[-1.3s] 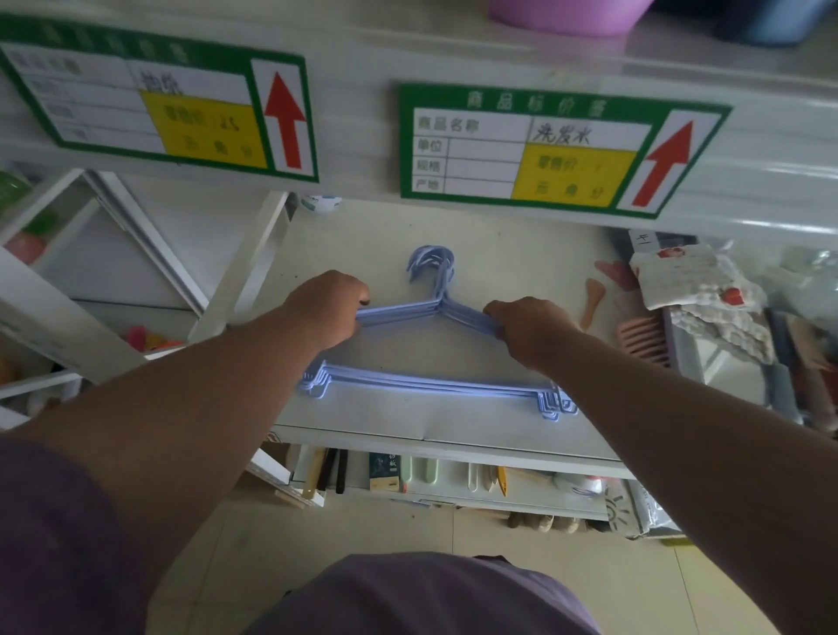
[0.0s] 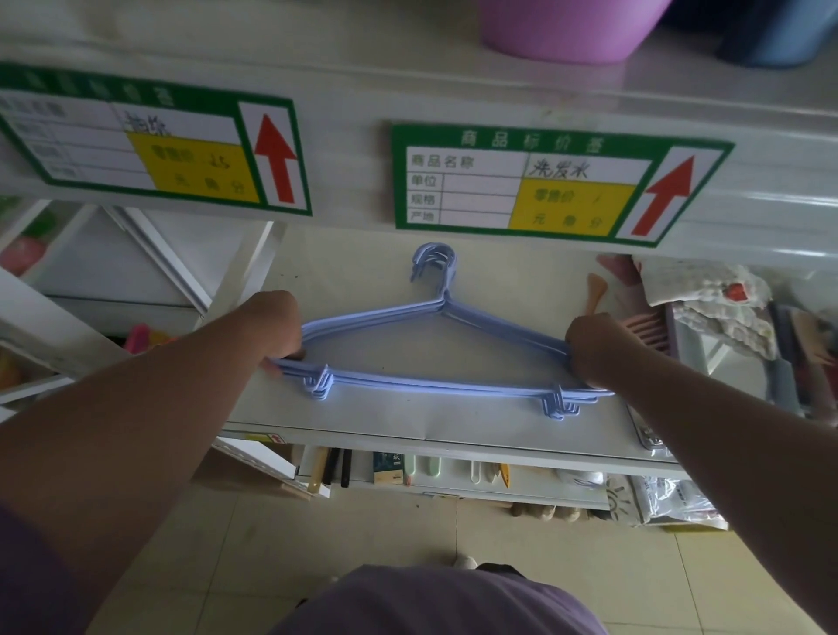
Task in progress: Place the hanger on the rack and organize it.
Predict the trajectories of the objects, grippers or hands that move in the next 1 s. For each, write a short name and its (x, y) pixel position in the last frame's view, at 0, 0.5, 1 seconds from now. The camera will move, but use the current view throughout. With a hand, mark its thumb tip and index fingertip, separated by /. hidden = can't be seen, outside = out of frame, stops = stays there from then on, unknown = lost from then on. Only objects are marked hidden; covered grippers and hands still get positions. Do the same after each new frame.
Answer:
left hand: (290, 357)/(285, 348) (296, 355)/(284, 359) (314, 345)/(285, 346)

